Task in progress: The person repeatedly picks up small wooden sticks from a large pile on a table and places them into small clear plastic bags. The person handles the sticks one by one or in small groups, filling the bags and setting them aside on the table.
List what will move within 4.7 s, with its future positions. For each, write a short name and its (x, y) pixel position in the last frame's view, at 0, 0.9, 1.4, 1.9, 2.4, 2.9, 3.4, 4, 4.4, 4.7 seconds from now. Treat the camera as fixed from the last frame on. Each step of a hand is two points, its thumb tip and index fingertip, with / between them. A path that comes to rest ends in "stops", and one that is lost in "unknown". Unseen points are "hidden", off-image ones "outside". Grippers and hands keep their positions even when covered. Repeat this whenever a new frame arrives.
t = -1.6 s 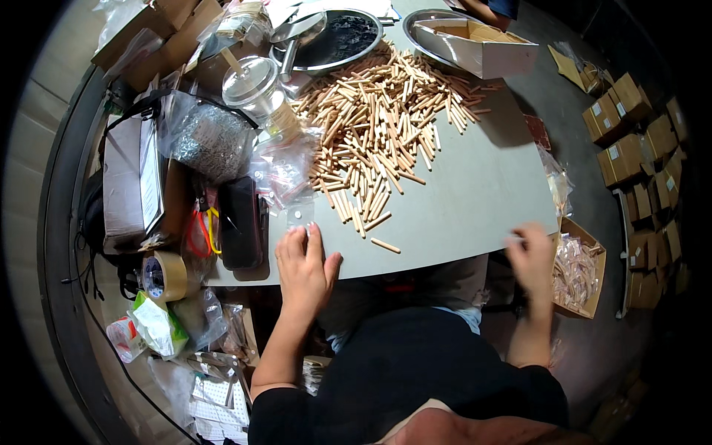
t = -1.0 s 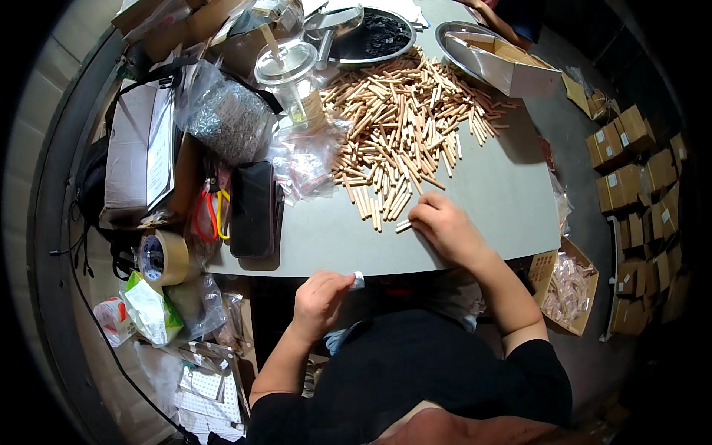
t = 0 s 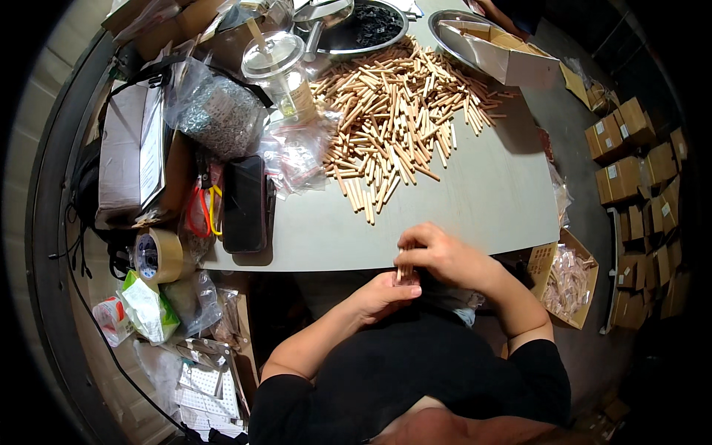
small clear zip bag: (407, 283) (414, 280) (539, 249) hidden hidden hidden hidden hidden hidden hidden
small bunch of wooden sticks: (404, 268) (499, 257) (539, 250) hidden hidden hidden hidden hidden hidden hidden
small clear zip bag: hidden hidden hidden (329, 235) (366, 293) (381, 297) (403, 277) (405, 286) (416, 281) (418, 289)
small bunch of wooden sticks: hidden hidden hidden hidden (403, 199) (387, 209) (393, 233) (403, 286) (416, 282) (486, 279)
left hand: (419, 289)/(416, 285) (411, 280)/(407, 278) (333, 198)/(308, 165) (341, 276)/(332, 248) (362, 288)/(357, 287) (387, 301)/(382, 301) (415, 286)/(412, 283) (420, 305)/(431, 279) (419, 288)/(414, 270) (414, 288)/(412, 284)
right hand: (417, 266)/(403, 260) (420, 284)/(423, 277) (541, 259)/(548, 263) (463, 223)/(460, 211) (413, 201)/(405, 190) (398, 204)/(390, 194) (410, 231)/(400, 222) (425, 283)/(405, 274) (422, 290)/(425, 279) (422, 293)/(427, 285)

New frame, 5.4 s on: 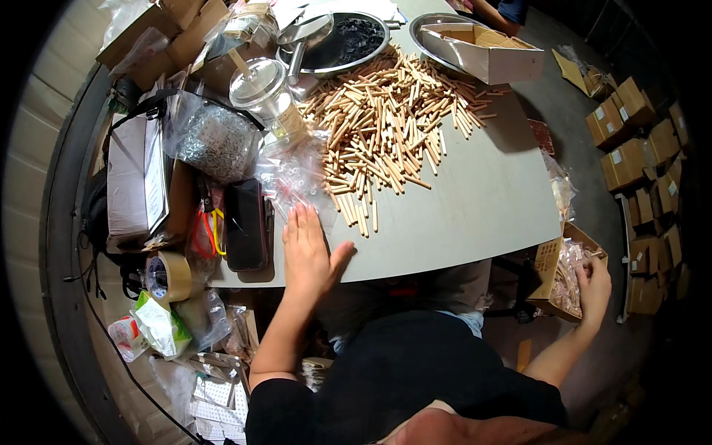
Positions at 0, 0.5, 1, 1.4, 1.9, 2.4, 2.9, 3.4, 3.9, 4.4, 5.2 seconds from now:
small clear zip bag: hidden (326, 259) (351, 287) (377, 302) (388, 290) (377, 293) (384, 292) (383, 289) (477, 268) hidden hidden
small bunch of wooden sticks: hidden (370, 216) (369, 229) (382, 249) (386, 274) (376, 290) (412, 284) (446, 276) (477, 268) hidden hidden
small clear zip bag: hidden hidden hidden hidden hidden hidden hidden hidden (296, 244) (340, 254) (327, 281)
left hand: (348, 244)/(307, 207) (349, 286)/(341, 264) (348, 291)/(350, 283) (382, 304)/(376, 308) (396, 293)/(396, 295) (393, 300)/(401, 281) (381, 292)/(380, 288) (379, 290)/(378, 285) (343, 272)/(308, 249) (357, 284)/(348, 266) (324, 284)/(322, 281)
right hand: (576, 266)/(581, 265) (387, 217)/(372, 202) (379, 226)/(365, 215) (397, 246)/(384, 238) (402, 271)/(384, 267) (389, 300)/(383, 292) (388, 296)/(392, 286) (388, 291)/(390, 285) (493, 256)/(494, 255) (506, 224)/(508, 202) (424, 244)/(423, 201)

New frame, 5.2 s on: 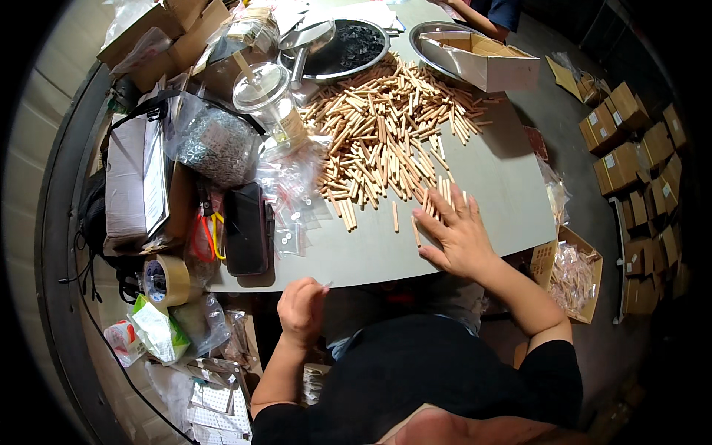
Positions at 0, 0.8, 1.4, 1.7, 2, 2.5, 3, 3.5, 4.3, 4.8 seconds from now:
small clear zip bag: (326, 286) (369, 318) (382, 325) (381, 319) (385, 312) (391, 309) (413, 307) (429, 291) (438, 290) (441, 293)
small bunch of wooden sticks: hidden (446, 245) (448, 250) (468, 234) (467, 223) (468, 227) (463, 237) (448, 237) (438, 290) (438, 293)
left hand: (323, 289)/(321, 286) (368, 314)/(375, 305) (384, 318)/(379, 320) (387, 322)/(386, 314) (399, 321)/(397, 311) (405, 317)/(404, 302) (427, 317)/(422, 306) (442, 306)/(438, 299) (454, 307)/(462, 290) (434, 296)/(434, 283)
right hand: (421, 248)/(419, 205) (451, 261)/(466, 205) (456, 252)/(460, 247) (481, 236)/(481, 229) (475, 224)/(464, 208) (486, 229)/(483, 220) (478, 243)/(476, 227) (461, 235)/(449, 218) (456, 291)/(442, 278) (443, 299)/(445, 290)

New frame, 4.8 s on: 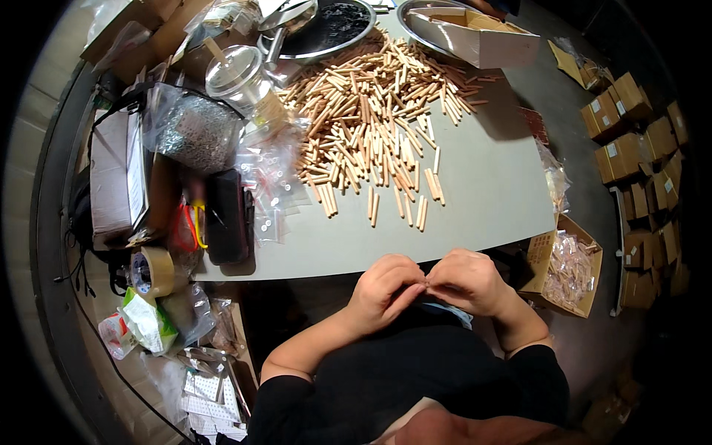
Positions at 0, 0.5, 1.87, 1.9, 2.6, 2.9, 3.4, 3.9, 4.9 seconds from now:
small clear zip bag: hidden hidden (356, 276) (359, 282) (395, 311) (424, 278) (433, 282) (431, 289) (429, 276)
small bunch of wooden sticks: (435, 186) (435, 186) (435, 196) (435, 198) (446, 176) (449, 223) (433, 278) (428, 289) hidden
left hand: (420, 288)/(420, 275) (412, 291)/(414, 286) (347, 284)/(353, 274) (349, 285)/(353, 276) (401, 307)/(391, 307) (443, 294)/(433, 287) (449, 294)/(451, 284) (448, 303)/(450, 288) (426, 279)/(423, 275)
right hand: (429, 291)/(432, 283) (428, 295)/(431, 287) (444, 196)/(428, 184) (444, 198)/(429, 187) (459, 170)/(446, 160) (459, 227)/(445, 211) (444, 282)/(427, 269) (445, 286)/(425, 276) (433, 282)/(438, 275)

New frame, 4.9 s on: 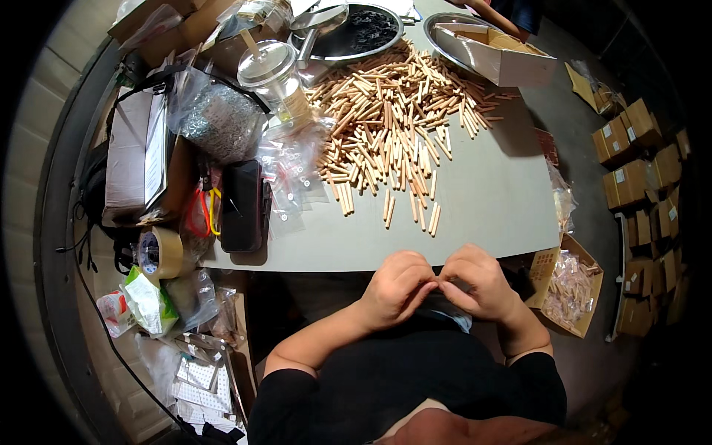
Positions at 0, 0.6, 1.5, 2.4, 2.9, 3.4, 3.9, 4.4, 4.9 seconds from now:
small clear zip bag: (437, 279) (556, 278) hidden hidden hidden hidden hidden hidden hidden
small clear zip bag: (287, 220) (288, 222) (369, 284) (421, 282) (412, 292) (423, 281) (448, 269) hidden hidden
small bunch of wooden sticks: (432, 218) (432, 218) (436, 192) (420, 263) (412, 292) (431, 280) (448, 269) hidden hidden
small clear zip bag: hidden hidden hidden hidden hidden hidden hidden (343, 241) (365, 268)
left hand: (434, 283)/(432, 278) (327, 259)/(287, 228) (367, 289)/(364, 285) (432, 292)/(435, 287) (435, 310)/(441, 291) (414, 282)/(416, 276) (389, 259)/(376, 233) (361, 270)/(348, 241) (359, 276)/(366, 268)
right hand: (441, 285)/(446, 279) (560, 280)/(569, 284) (450, 190)/(440, 181) (437, 260)/(423, 249) (429, 303)/(420, 292) (429, 288)/(432, 281) (464, 281)/(473, 279) (536, 250)/(537, 242) (425, 209)/(417, 195)

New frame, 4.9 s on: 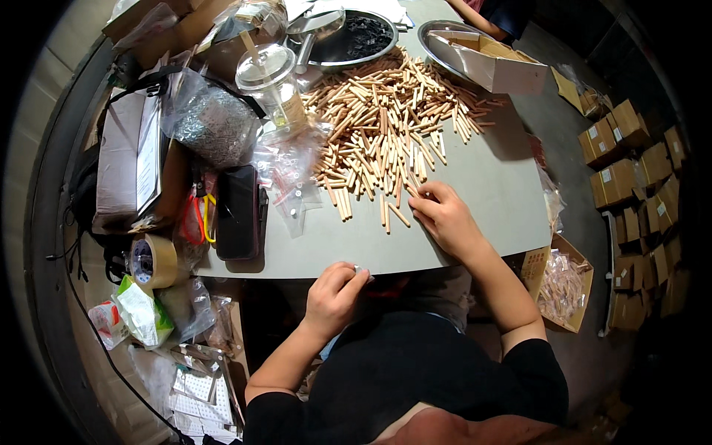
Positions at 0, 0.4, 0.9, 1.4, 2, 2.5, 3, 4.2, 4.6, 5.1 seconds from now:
small clear zip bag: (363, 273) (367, 295) (393, 295) (405, 286) (404, 301) (492, 291) (546, 279) hidden hidden hidden
small bunch of wooden sticks: (415, 192) (420, 193) (396, 213) (413, 270) hidden hidden (546, 279) hidden hidden hidden
left hand: (358, 281)/(364, 272) (370, 299)/(362, 296) (403, 305)/(401, 298) (412, 296)/(414, 288) (405, 314)/(404, 280) (411, 299)/(397, 294) (341, 245)/(333, 228) (274, 220)/(252, 194) (304, 240)/(283, 211) (349, 281)/(340, 261)
right hand: (420, 213)/(413, 200) (430, 205)/(430, 197) (404, 222)/(404, 209) (424, 272)/(415, 261) (415, 311)/(424, 305) (419, 304)/(426, 298) (544, 292)/(546, 296) (537, 269)/(542, 265) (511, 331)/(519, 332) (384, 225)/(374, 212)

